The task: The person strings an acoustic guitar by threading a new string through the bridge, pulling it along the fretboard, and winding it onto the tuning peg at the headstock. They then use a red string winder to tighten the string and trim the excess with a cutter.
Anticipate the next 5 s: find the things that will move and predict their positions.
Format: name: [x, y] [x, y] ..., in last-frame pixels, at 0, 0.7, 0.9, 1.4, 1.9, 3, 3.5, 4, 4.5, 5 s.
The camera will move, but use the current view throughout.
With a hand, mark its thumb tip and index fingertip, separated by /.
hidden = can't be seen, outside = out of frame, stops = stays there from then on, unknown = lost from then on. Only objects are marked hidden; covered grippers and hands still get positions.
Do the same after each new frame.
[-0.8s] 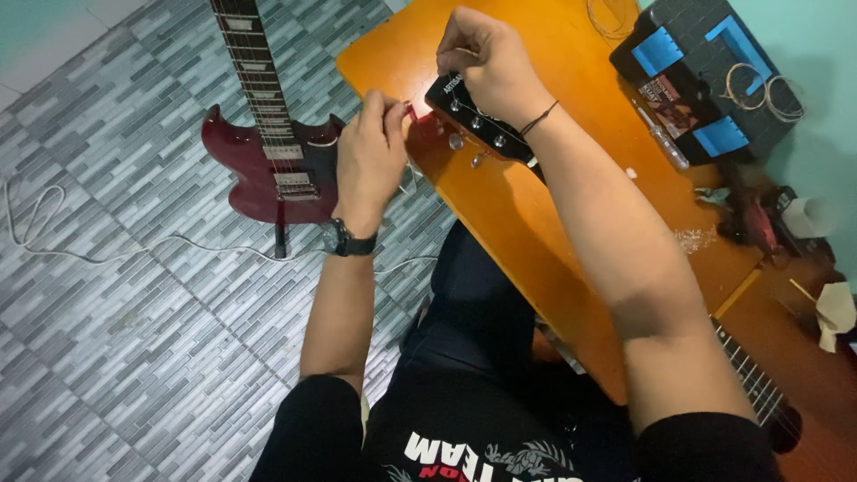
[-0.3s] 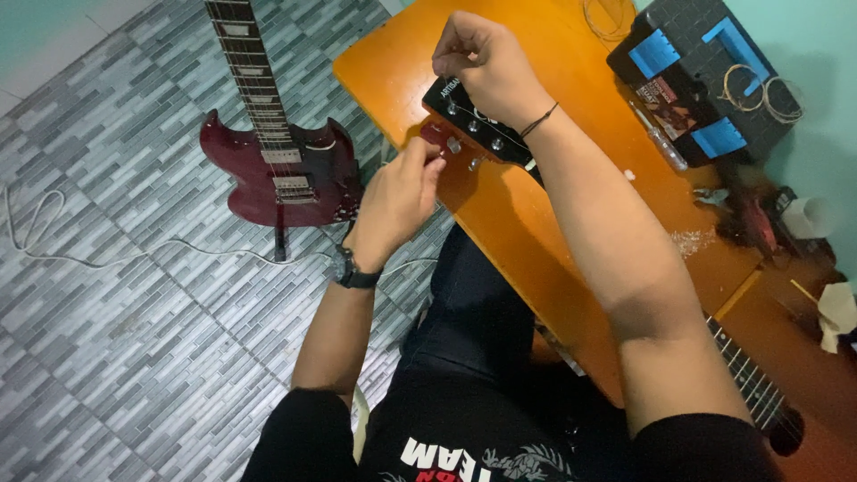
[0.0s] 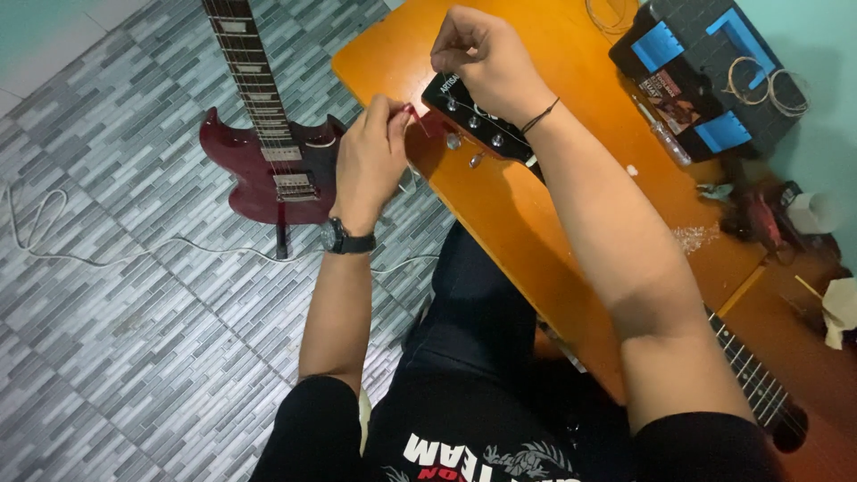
red string winder: [424, 122] [424, 132] [436, 137] [427, 128] [426, 120] [439, 131] [434, 135] [426, 122] [428, 134] [429, 134]
left hand: [403, 114]/[398, 119] [407, 144]/[403, 160] [442, 169]/[434, 172] [408, 138]/[405, 154] [408, 112]/[401, 118] [441, 149]/[441, 148] [423, 158]/[421, 167] [402, 118]/[404, 122] [412, 149]/[406, 158] [414, 149]/[413, 149]
right hand: [436, 57]/[442, 59] [433, 54]/[442, 53] [435, 55]/[442, 54] [436, 54]/[443, 55] [436, 54]/[444, 56] [433, 59]/[441, 59] [434, 58]/[441, 57] [435, 58]/[444, 58] [436, 54]/[441, 55] [500, 88]/[518, 14]

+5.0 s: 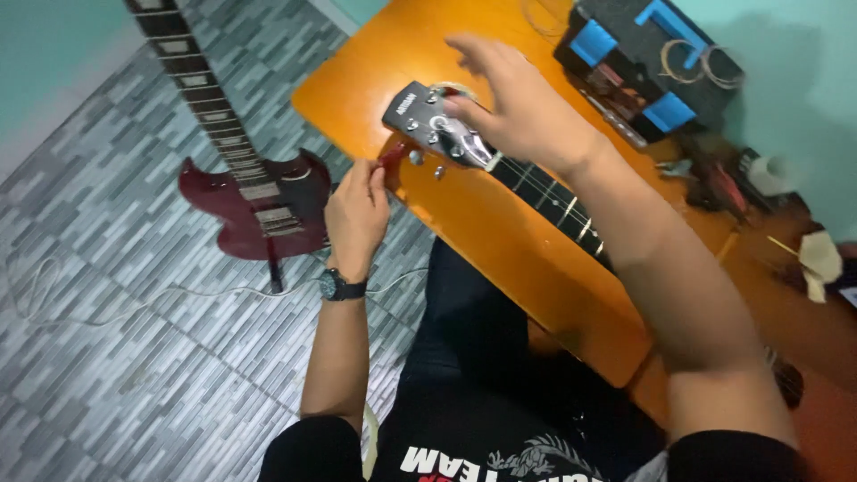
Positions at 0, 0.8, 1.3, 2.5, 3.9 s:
red string winder: [391, 157] [395, 159] [384, 176] [696, 248] [751, 272]
left hand: [379, 173]/[378, 173] [383, 174]/[381, 175] [356, 176]/[358, 168] [690, 245]/[698, 236] [628, 333]/[653, 318]
right hand: [444, 108]/[450, 40] [568, 195]/[556, 180] [608, 208]/[597, 199] [713, 244]/[700, 240] [672, 389]/[705, 373]

